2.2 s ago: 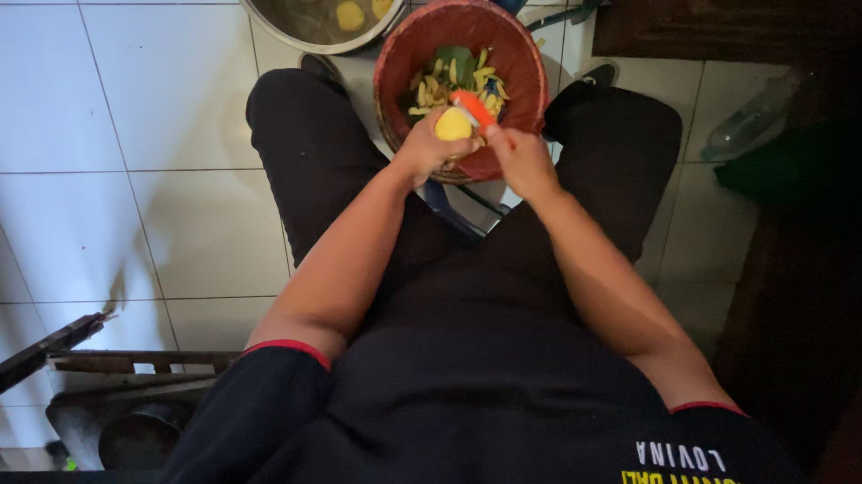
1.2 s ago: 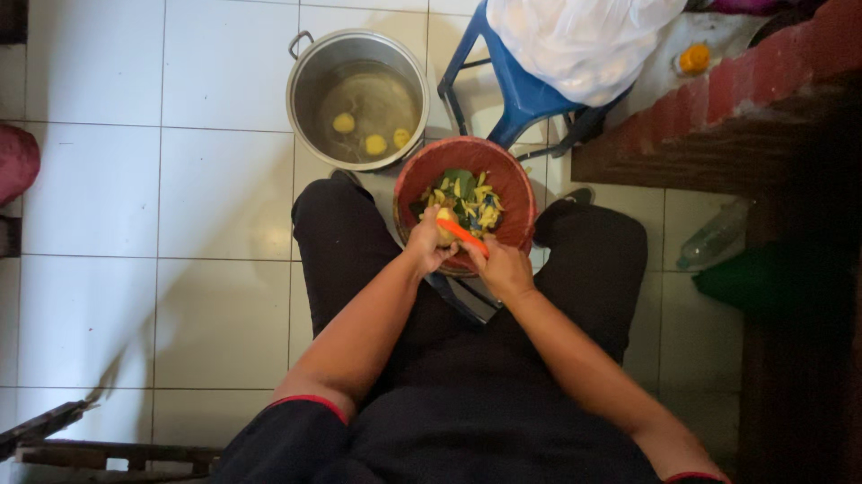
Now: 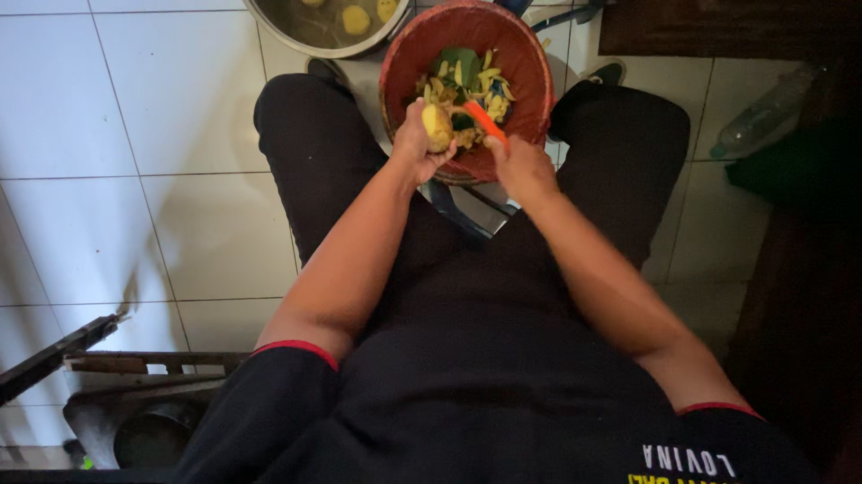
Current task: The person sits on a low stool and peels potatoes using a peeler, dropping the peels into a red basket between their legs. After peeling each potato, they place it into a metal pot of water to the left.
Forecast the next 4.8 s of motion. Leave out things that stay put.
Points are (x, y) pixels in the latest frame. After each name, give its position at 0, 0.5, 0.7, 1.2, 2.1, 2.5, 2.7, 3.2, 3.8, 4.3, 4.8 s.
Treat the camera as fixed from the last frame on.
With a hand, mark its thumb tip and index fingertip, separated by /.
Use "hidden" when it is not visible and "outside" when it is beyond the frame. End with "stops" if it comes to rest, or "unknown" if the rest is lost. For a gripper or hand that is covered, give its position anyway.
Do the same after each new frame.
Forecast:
yellow potato: (436, 128) (440, 121) (440, 119) (438, 125) (444, 127) (438, 126) (472, 149) (449, 127) (433, 118) (453, 126) (437, 120)
orange peeler: (486, 122) (489, 120) (480, 118) (457, 139) (480, 112) (458, 133) (497, 110) (468, 121) (461, 135) (500, 99) (457, 137)
left hand: (420, 98)/(442, 111) (422, 90)/(446, 108) (424, 89)/(450, 105) (421, 99)/(443, 110) (428, 95)/(450, 108) (425, 103)/(446, 115) (458, 116)/(474, 130) (436, 104)/(442, 111) (416, 91)/(441, 103) (442, 100)/(465, 115) (417, 97)/(442, 105)
right hand: (490, 138)/(507, 151) (493, 141)/(515, 146) (485, 140)/(505, 149) (465, 152)/(488, 156) (488, 135)/(501, 148) (470, 147)/(491, 157) (504, 118)/(510, 147) (478, 135)/(491, 150) (470, 148)/(487, 159) (511, 116)/(512, 146) (464, 150)/(488, 147)

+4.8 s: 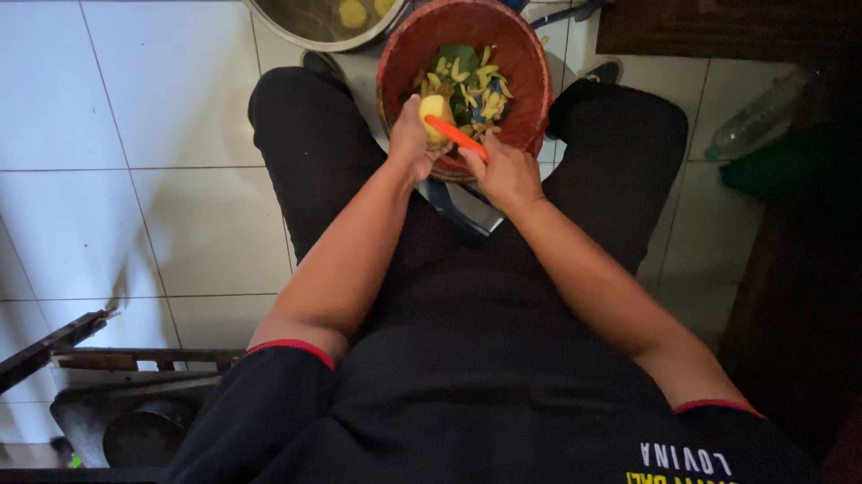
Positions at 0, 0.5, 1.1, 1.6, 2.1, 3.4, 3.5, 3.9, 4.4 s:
yellow potato: (435, 118) (467, 143) (477, 140) (472, 140) (443, 120) (448, 125) (445, 129) (476, 147) (441, 118)
orange peeler: (455, 136) (507, 100) (478, 113) (495, 96) (473, 120) (477, 115) (463, 129) (494, 115) (467, 123)
left hand: (415, 95)/(440, 103) (457, 114)/(472, 131) (454, 110)/(467, 116) (459, 108)/(461, 99) (424, 87)/(446, 100) (464, 148)/(451, 109) (463, 147)/(450, 113) (478, 166)/(476, 126) (464, 138)/(455, 116)
right hand: (462, 149)/(486, 147) (512, 111)/(513, 146) (491, 125)/(493, 151) (484, 121)/(475, 125) (479, 139)/(491, 150) (483, 131)/(499, 151) (473, 139)/(492, 157) (497, 118)/(504, 151) (475, 135)/(489, 150)

